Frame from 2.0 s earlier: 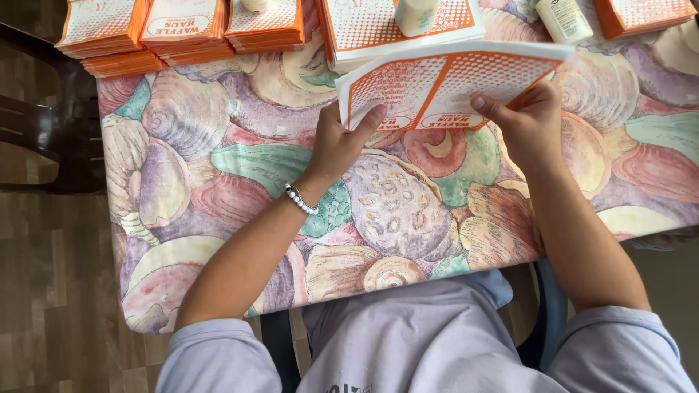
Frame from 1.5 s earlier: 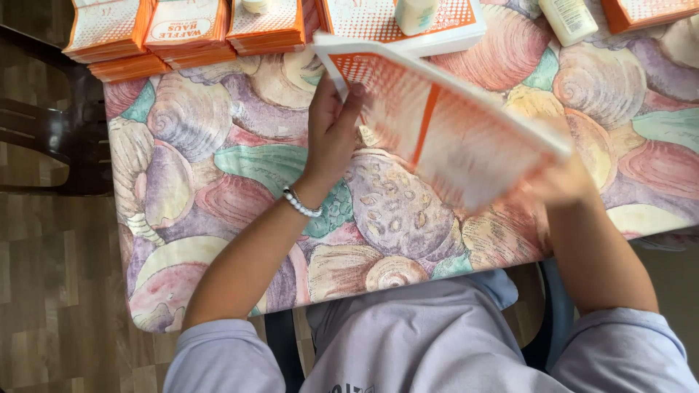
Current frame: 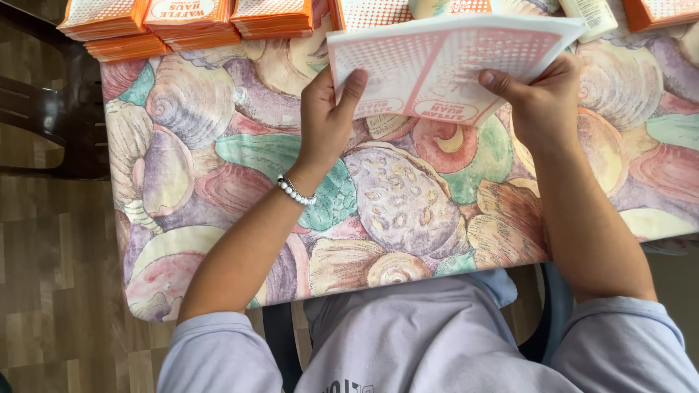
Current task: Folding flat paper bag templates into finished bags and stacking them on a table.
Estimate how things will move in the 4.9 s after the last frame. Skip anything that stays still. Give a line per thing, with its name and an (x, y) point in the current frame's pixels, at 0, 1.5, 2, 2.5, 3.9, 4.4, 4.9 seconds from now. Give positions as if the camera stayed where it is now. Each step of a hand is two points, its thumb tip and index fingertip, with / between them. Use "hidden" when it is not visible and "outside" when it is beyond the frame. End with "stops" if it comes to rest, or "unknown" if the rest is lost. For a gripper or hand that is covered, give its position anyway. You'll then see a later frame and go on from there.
orange and white paper bag template: (435, 71) (430, 58) (437, 130) (418, 184) (419, 182) (418, 182) (414, 186)
left hand: (364, 77)/(369, 69) (350, 72)/(360, 73) (358, 140)/(362, 155) (360, 136)/(363, 124) (355, 132)/(353, 134) (346, 134)/(358, 128) (355, 142)/(341, 152)
right hand: (480, 77)/(494, 57) (473, 35)/outside (462, 53)/(461, 64) (411, 123)/(409, 119) (422, 120)/(414, 122) (422, 130)/(402, 123) (432, 141)/(400, 136)

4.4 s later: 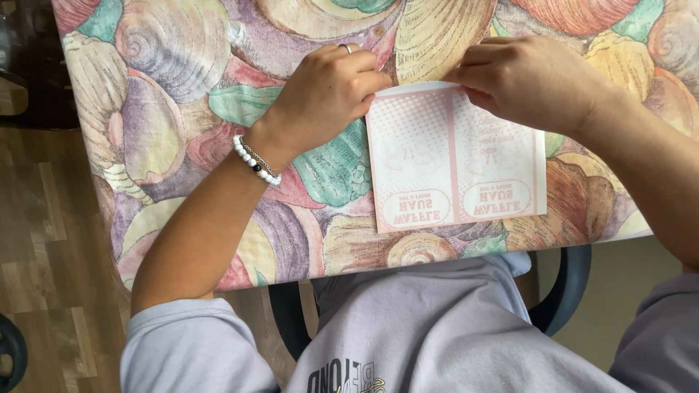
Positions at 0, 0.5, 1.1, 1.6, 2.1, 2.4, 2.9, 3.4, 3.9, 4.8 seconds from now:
left hand: (371, 92)/(387, 85) (383, 103)/(365, 115) (380, 96)/(365, 117) (383, 92)/(371, 111) (384, 95)/(372, 109) (338, 114)/(324, 127) (400, 137)/(417, 96) (408, 134)/(431, 92) (412, 136)/(448, 90) (408, 127)/(445, 90)
right hand: (466, 90)/(441, 81) (474, 105)/(437, 96) (474, 102)/(439, 93) (465, 105)/(426, 91) (466, 103)/(410, 94) (466, 104)/(412, 93) (502, 94)/(483, 87) (513, 103)/(488, 92) (514, 109)/(476, 95) (501, 99)/(496, 93)

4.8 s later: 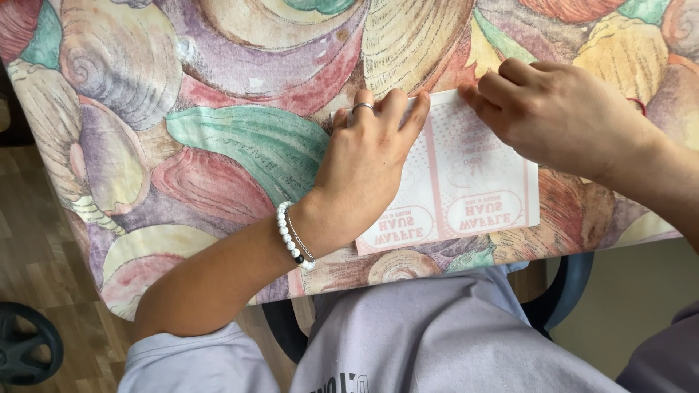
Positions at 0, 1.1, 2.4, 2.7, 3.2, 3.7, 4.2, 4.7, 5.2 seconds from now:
orange and white paper bag template: (435, 172) (435, 168) (439, 161) (441, 167) (440, 159) (635, 121) (589, 75) (603, 75) (533, 160)
left hand: (383, 139)/(421, 97) (394, 141)/(419, 92) (392, 128)/(430, 87) (400, 130)/(433, 82) (444, 129)/(432, 69) (515, 135)/(477, 113) (462, 110)/(436, 115) (464, 109)/(469, 100) (452, 176)/(445, 182)
right hand: (487, 101)/(482, 93) (524, 87)/(523, 93) (569, 84)/(545, 69) (504, 99)/(460, 73) (625, 92)/(602, 57) outside (563, 107)/(596, 72) unknown

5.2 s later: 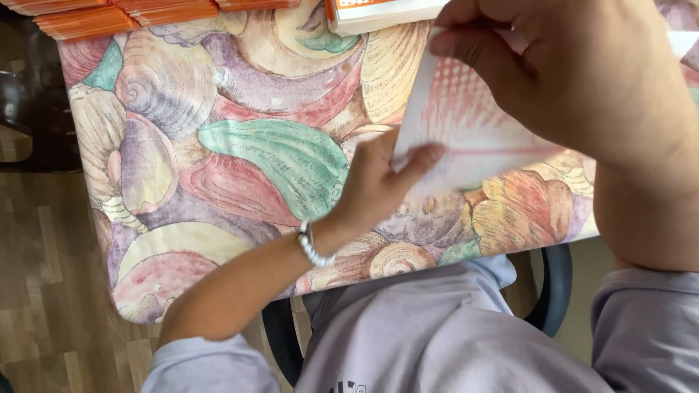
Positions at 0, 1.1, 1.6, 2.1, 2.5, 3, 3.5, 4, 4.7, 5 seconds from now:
orange and white paper bag template: (491, 136) (415, 173) (413, 172) (413, 172) (413, 172) (408, 173) (407, 173) (409, 174) (413, 175) (415, 179)
left hand: (436, 155)/(431, 168) (356, 150)/(353, 113) (357, 150)/(354, 110) (357, 147)/(354, 108) (357, 148)/(354, 106) (358, 147)/(352, 106) (354, 149)/(348, 111) (353, 149)/(347, 108) (356, 148)/(351, 105) (349, 140)/(366, 96)
right hand: (447, 31)/(452, 34) (355, 103)/(355, 100) (354, 102)/(353, 100) (359, 98)/(368, 103) (358, 99)/(365, 104) (361, 115)/(376, 120) (381, 115)/(394, 118) (384, 114)/(370, 105) (419, 106)/(411, 105) (454, 110)/(444, 109)

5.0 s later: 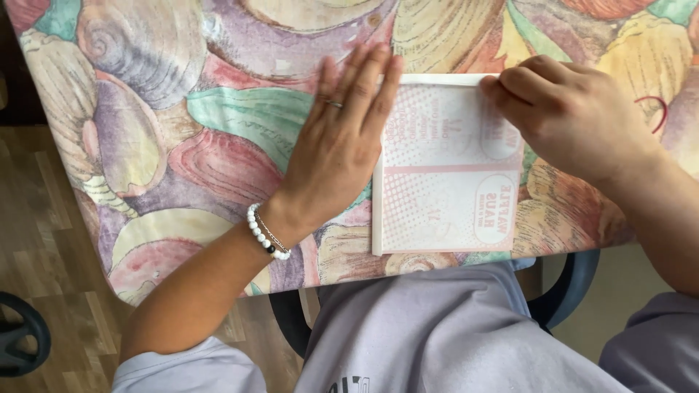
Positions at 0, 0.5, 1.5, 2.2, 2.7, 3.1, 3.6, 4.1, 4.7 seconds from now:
orange and white paper bag template: (448, 167) (450, 166) (452, 166) (448, 166) (448, 165) (448, 165) (458, 155) (445, 167) (464, 153)
left hand: (372, 119)/(400, 64) (405, 119)/(419, 74) (408, 132)/(426, 72) (418, 132)/(438, 70) (422, 127)/(440, 68) (402, 114)/(421, 75) (432, 126)/(420, 56) (403, 136)/(408, 71) (401, 113)/(442, 58)
right hand: (509, 84)/(496, 82) (500, 87)/(506, 91) (511, 89)/(513, 90) (517, 88)/(473, 73) (505, 85)/(476, 62) (553, 67)/(528, 52) (562, 76)/(544, 53) (528, 134)/(567, 71) (495, 142)/(529, 30)

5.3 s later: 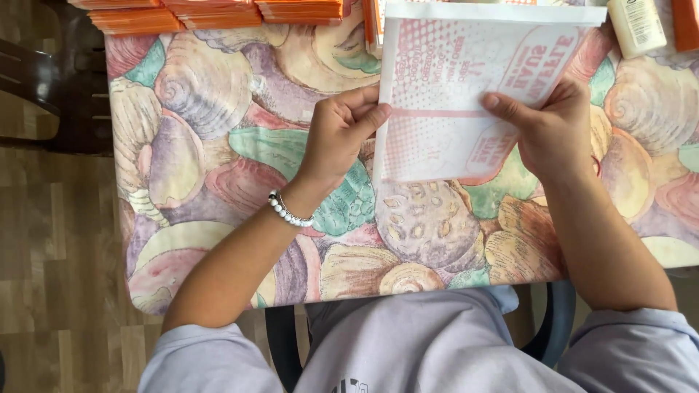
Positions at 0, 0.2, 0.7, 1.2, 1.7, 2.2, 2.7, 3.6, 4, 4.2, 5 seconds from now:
orange and white paper bag template: (464, 100) (465, 103) (461, 152) (431, 155) (503, 101) (490, 104) (452, 117) (472, 114) (479, 119) (480, 125) (445, 159)
left hand: (390, 110)/(398, 92) (392, 115)/(400, 95) (383, 109)/(393, 101) (412, 106)/(405, 93) (474, 107)/(459, 41) (461, 85)/(459, 61) (440, 80)/(443, 69) (441, 83)/(440, 61) (448, 88)/(444, 59) (445, 78)/(441, 64) (395, 159)/(389, 126)
right hand: (485, 105)/(498, 80) (490, 113)/(501, 83) (508, 129)/(506, 123) (573, 184)/(572, 80) (500, 92)/outside (523, 105)/(601, 14) (509, 143)/(529, 108) (564, 100)/(592, 73) (571, 86)/(600, 61) (557, 73)/(622, 31) (433, 192)/(434, 195)

